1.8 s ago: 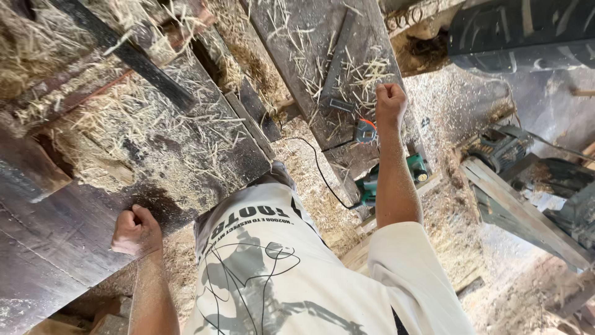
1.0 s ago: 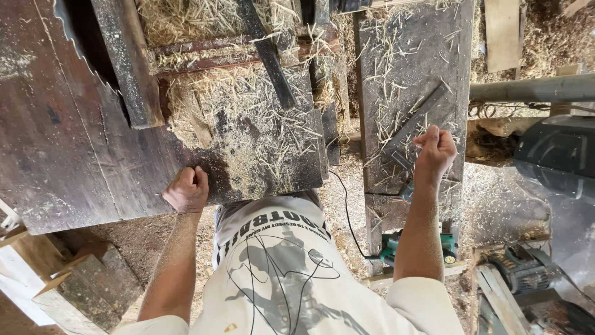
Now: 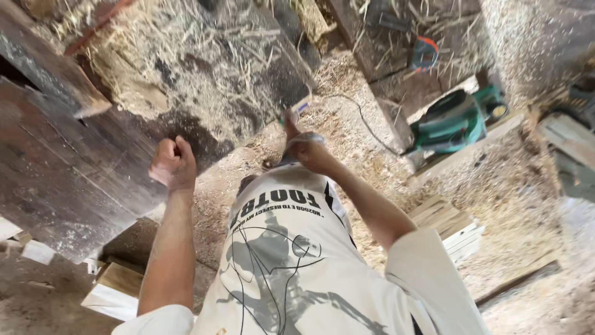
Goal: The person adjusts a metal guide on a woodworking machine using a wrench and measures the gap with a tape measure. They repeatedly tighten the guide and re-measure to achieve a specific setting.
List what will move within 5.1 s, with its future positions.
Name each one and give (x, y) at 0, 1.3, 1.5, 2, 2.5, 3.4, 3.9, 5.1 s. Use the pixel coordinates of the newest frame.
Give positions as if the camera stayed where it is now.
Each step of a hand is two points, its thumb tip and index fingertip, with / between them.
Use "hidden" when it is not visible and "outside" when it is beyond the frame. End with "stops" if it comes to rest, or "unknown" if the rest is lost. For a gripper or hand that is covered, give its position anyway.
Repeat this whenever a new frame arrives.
metal combination wrench: hidden (340, 176) (338, 125) (368, 111) (393, 157) (310, 1) outside outside
left hand: (177, 136)/(178, 154) (201, 142)/(195, 150) (216, 64)/(220, 68) (198, 68)/(192, 73) (380, 66)/(371, 66) (232, 100)/(235, 97) (193, 41)/(204, 40) (242, 20)/(253, 19)
right hand: (296, 153)/(286, 152) (324, 165)/(326, 181) (340, 139)/(337, 149) (364, 122)/(358, 130) (387, 161)/(378, 163) (320, 15)/(318, 29) (220, 4)/(211, 6) (233, 20)/(232, 45)

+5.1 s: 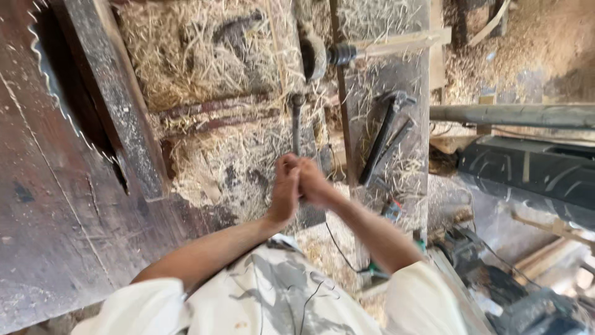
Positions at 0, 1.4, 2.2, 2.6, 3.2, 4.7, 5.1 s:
metal combination wrench: (297, 140) (250, 6) outside outside hidden (283, 187) (283, 187)
long metal saw guide fence: (110, 84) (110, 84) (110, 84) (110, 84) (110, 84) (110, 84) (72, 51)
left hand: (296, 161)/(301, 159) (203, 88)/(205, 82) (227, 60)/(221, 63) (231, 49)/(225, 56) (236, 53)/(229, 60) (214, 210)/(210, 207) (174, 183)/(148, 179)
right hand: (285, 154)/(276, 169) (252, 39)/(248, 35) outside outside unknown

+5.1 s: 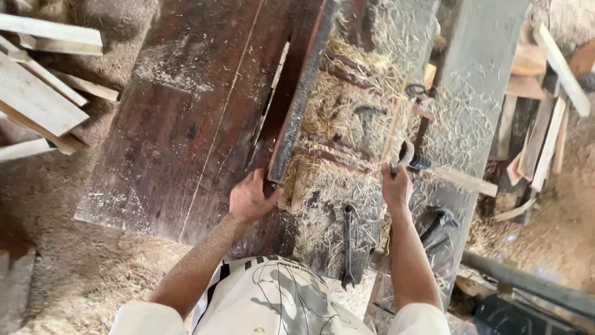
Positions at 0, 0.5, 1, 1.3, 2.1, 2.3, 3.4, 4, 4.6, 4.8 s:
long metal saw guide fence: (304, 86) (300, 99) (302, 93) (298, 99) (297, 95) (296, 95) (298, 84) stops
left hand: (280, 189)/(260, 177) (287, 180)/(264, 177) (289, 183)/(267, 178) (287, 183)/(265, 174) (286, 175)/(265, 169) (286, 175)/(265, 168) (286, 173)/(270, 158) stops
right hand: (383, 167)/(390, 176) (395, 176)/(403, 175) (415, 169)/(407, 170) (413, 169)/(406, 169) (414, 168)/(406, 169) (413, 168)/(405, 169) (416, 160)/(411, 165) (412, 162)/(405, 163) stops

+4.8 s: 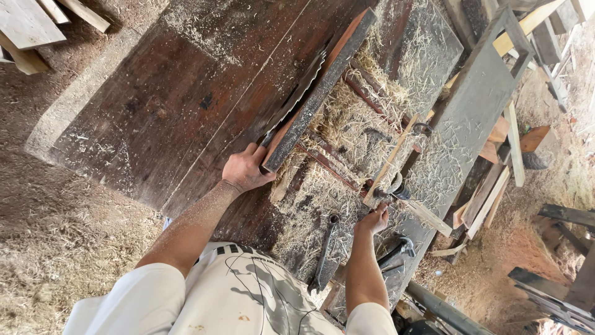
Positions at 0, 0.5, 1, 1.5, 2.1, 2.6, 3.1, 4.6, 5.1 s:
orange and black tape measure: hidden hidden hidden hidden outside outside outside (229, 208) (202, 138)
long metal saw guide fence: (319, 90) (323, 91) (321, 92) (321, 98) (323, 139) (310, 144) stops
left hand: (273, 172)/(265, 150) (274, 172)/(265, 155) (271, 177)/(262, 157) (272, 177)/(260, 162) (283, 186)/(276, 171) (276, 185)/(265, 154) (248, 224)/(247, 218) (203, 218)/(220, 204) (201, 146)/(193, 144)
right hand: (387, 205)/(383, 202) (389, 203)/(380, 204) (389, 207)/(381, 209) (384, 213)/(375, 213) (359, 278)/(351, 278) (360, 333)/outside (362, 332)/outside (227, 215)/(227, 216) (265, 191)/(266, 190)

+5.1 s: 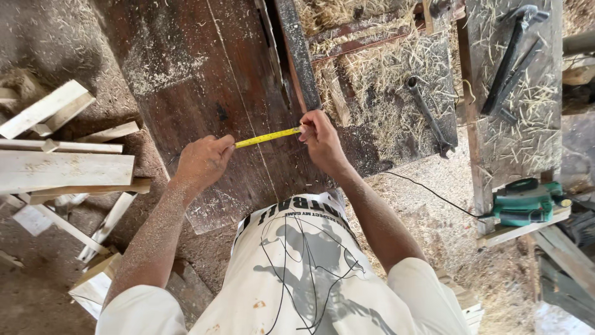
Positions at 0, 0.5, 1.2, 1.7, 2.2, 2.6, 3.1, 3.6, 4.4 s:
metal combination wrench: (430, 116) (430, 116) (430, 116) (430, 116) (430, 116) (423, 119) (416, 123) (375, 160) (288, 147)
orange and black tape measure: (216, 151) (196, 111) (200, 106) (192, 104) (193, 103) (200, 99) stops
left hand: (231, 147)/(227, 150) (210, 108)/(207, 112) (215, 104)/(213, 106) (209, 100)/(207, 103) (207, 96)/(205, 101) (214, 92)/(213, 93) stops
right hand: (304, 127)/(304, 125) (329, 147)/(331, 143) (329, 144)/(330, 141) (325, 147)/(327, 143) (327, 148)/(328, 145) (305, 152)/(306, 159) (415, 146)/(423, 143) (367, 176)/(369, 175) (292, 164)/(292, 169)

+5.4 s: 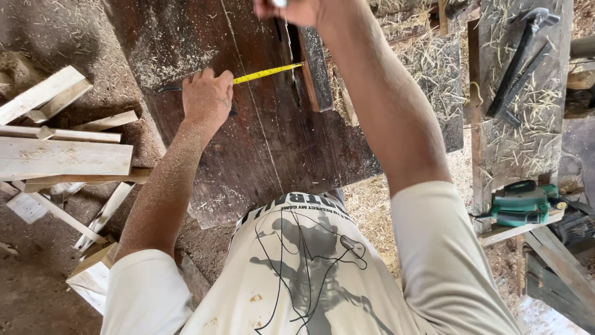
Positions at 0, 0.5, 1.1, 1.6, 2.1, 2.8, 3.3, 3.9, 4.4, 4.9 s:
metal combination wrench: hidden hidden (411, 49) (374, 147) (372, 139) (394, 94) outside outside (353, 128) (329, 177)
orange and black tape measure: (215, 87) (215, 90) (184, 79) outside outside outside outside outside (134, 11) (210, 101)
left hand: (228, 85)/(225, 87) (230, 87)/(227, 87) (196, 73)/(194, 81) outside outside outside outside outside outside/(146, 6) (226, 99)/(223, 100)

